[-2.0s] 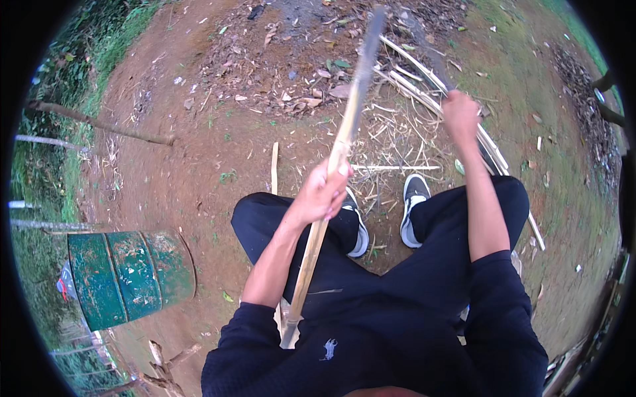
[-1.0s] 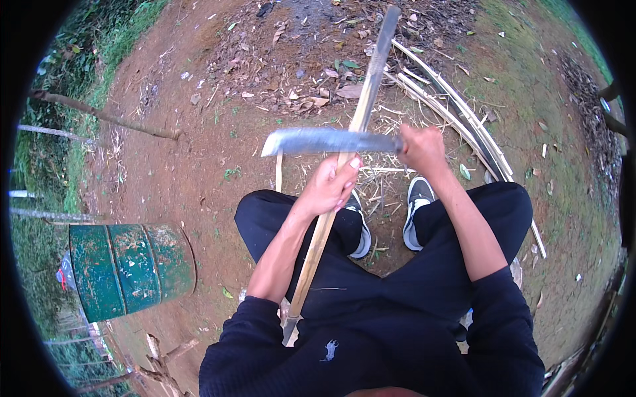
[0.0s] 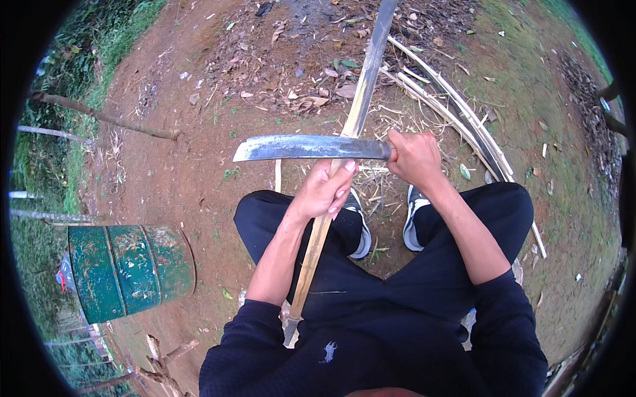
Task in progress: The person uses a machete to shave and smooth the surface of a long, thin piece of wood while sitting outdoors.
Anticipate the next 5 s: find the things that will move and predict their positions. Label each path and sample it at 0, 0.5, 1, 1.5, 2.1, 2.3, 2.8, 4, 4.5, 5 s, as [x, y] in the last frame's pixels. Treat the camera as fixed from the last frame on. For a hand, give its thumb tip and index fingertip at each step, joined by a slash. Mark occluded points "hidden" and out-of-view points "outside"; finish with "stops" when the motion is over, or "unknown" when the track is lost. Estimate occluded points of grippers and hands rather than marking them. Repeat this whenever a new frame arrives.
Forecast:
long flat bamboo strip with a dark tip: [343, 149] [352, 159] [342, 162] [343, 165] [335, 154] [332, 160] [334, 156] [339, 156] [340, 162] [341, 153]
steel machete: [323, 148] [480, 51] [338, 149] [343, 148] [343, 142] [343, 147] [443, 62] [348, 141] [420, 90] [393, 81]
left hand: [350, 161]/[357, 174] [359, 160]/[368, 170] [351, 164]/[358, 174] [353, 166]/[354, 180] [343, 154]/[354, 166] [345, 160]/[351, 173] [343, 155]/[356, 160] [347, 158]/[355, 170] [349, 165]/[352, 177] [329, 145]/[361, 154]
right hand: [392, 150]/[397, 145] [465, 103]/[465, 110] [411, 154]/[414, 148] [410, 142]/[413, 137] [415, 150]/[420, 145] [410, 151]/[413, 145] [455, 110]/[456, 114] [418, 150]/[421, 147] [443, 120]/[443, 118] [435, 122]/[441, 128]

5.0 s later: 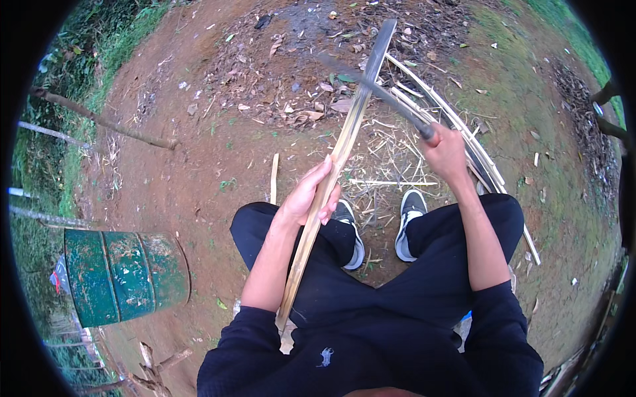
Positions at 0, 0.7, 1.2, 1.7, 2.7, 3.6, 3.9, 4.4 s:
long flat bamboo strip with a dark tip: [335, 167] [330, 189] [333, 181] [326, 188] [321, 169] [338, 183] [334, 183] [333, 176]
steel machete: [386, 97] [334, 179] [430, 85] [337, 176] [378, 113] [331, 170] [414, 99] [434, 80]
left hand: [323, 159]/[353, 167] [350, 193]/[349, 168] [346, 181]/[351, 178] [346, 189]/[345, 182] [331, 172]/[342, 163] [348, 179]/[348, 199] [346, 183]/[349, 183] [339, 169]/[352, 168]
right hand: [426, 136]/[431, 141] [399, 179]/[400, 173] [440, 135]/[442, 137] [400, 180]/[402, 174] [419, 146]/[422, 149] [395, 174]/[398, 168] [431, 136]/[434, 135] [430, 137]/[435, 145]

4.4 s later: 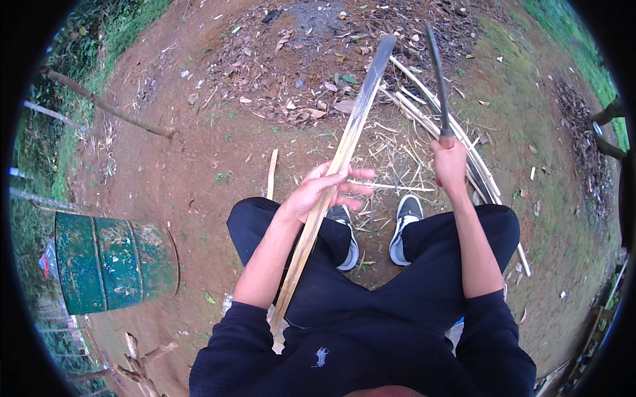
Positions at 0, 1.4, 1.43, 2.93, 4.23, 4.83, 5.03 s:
long flat bamboo strip with a dark tip: [336, 176] [332, 177] [331, 177] [334, 185] [341, 186] [343, 189] [349, 188]
steel machete: [440, 87] [340, 156] [338, 160] [348, 164] [330, 153] [323, 174] [322, 163]
left hand: [342, 168]/[355, 169] [344, 173]/[354, 176] [344, 173]/[354, 178] [354, 177]/[353, 186] [357, 176]/[359, 184] [359, 183]/[351, 206] [365, 187]/[365, 190]
right hand: [432, 143]/[437, 151] [406, 168]/[409, 165] [402, 170]/[405, 167] [403, 172]/[407, 165] [395, 167]/[400, 166] [388, 178]/[391, 171] [386, 166]/[392, 165]

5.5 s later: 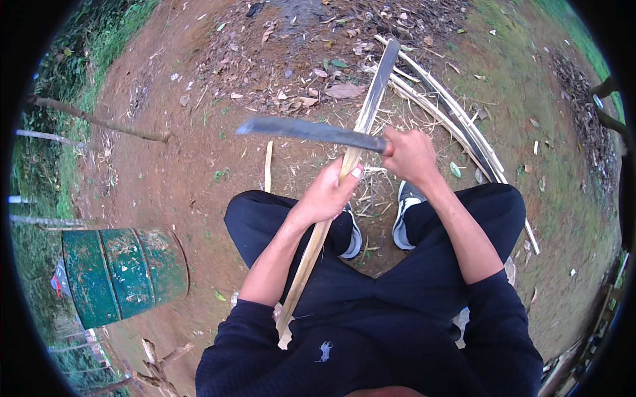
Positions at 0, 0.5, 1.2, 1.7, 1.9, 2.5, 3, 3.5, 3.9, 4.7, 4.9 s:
long flat bamboo strip with a dark tip: [345, 176] [338, 184] [326, 177] [331, 187] [329, 186] [326, 191] [334, 192] [330, 203] [330, 175] [334, 183] [333, 183]
steel machete: [321, 133] [334, 137] [321, 134] [340, 137] [448, 80] [383, 56] [350, 105] [348, 114] [328, 141] [318, 161] [335, 150]
left hand: [360, 169]/[361, 170] [353, 173]/[350, 177] [341, 162]/[349, 155] [354, 159]/[355, 159] [351, 180]/[355, 177] [348, 139]/[357, 142] [355, 138]/[362, 143] [357, 146]/[358, 151] [350, 164]/[352, 162] [354, 169]/[357, 177] [355, 166]/[353, 165]
right hand: [389, 148]/[392, 145] [394, 142]/[398, 140] [391, 148]/[394, 145] [392, 143]/[395, 136] [457, 114]/[457, 110] [408, 116]/[421, 121] [404, 129]/[409, 125] [396, 145]/[397, 140] [387, 164]/[393, 155] [379, 163]/[383, 158] [387, 149]/[392, 147]

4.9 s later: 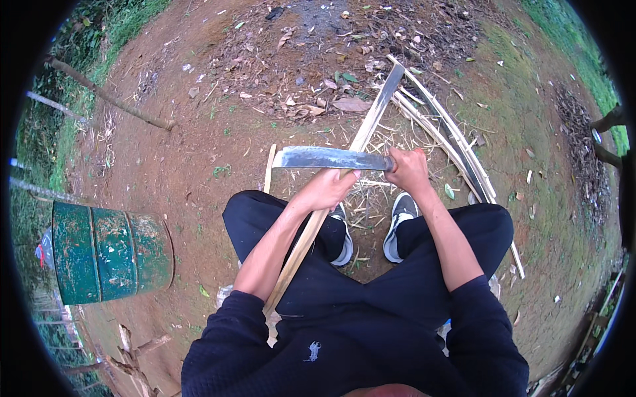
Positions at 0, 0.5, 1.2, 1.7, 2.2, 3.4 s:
long flat bamboo strip with a dark tip: [336, 189] [328, 175] [334, 192] [336, 197] [330, 187] [330, 189]
steel machete: [340, 159] [410, 104] [330, 156] [339, 169] [444, 87] [472, 93]
left hand: [360, 175]/[357, 174] [350, 161]/[351, 159] [353, 178]/[363, 181] [355, 179]/[360, 191] [351, 165]/[365, 160] [349, 172]/[355, 172]
right hand: [389, 163]/[394, 162] [420, 136]/[421, 142] [392, 170]/[394, 164] [394, 170]/[397, 166] [446, 132]/[447, 140] [461, 127]/[461, 136]

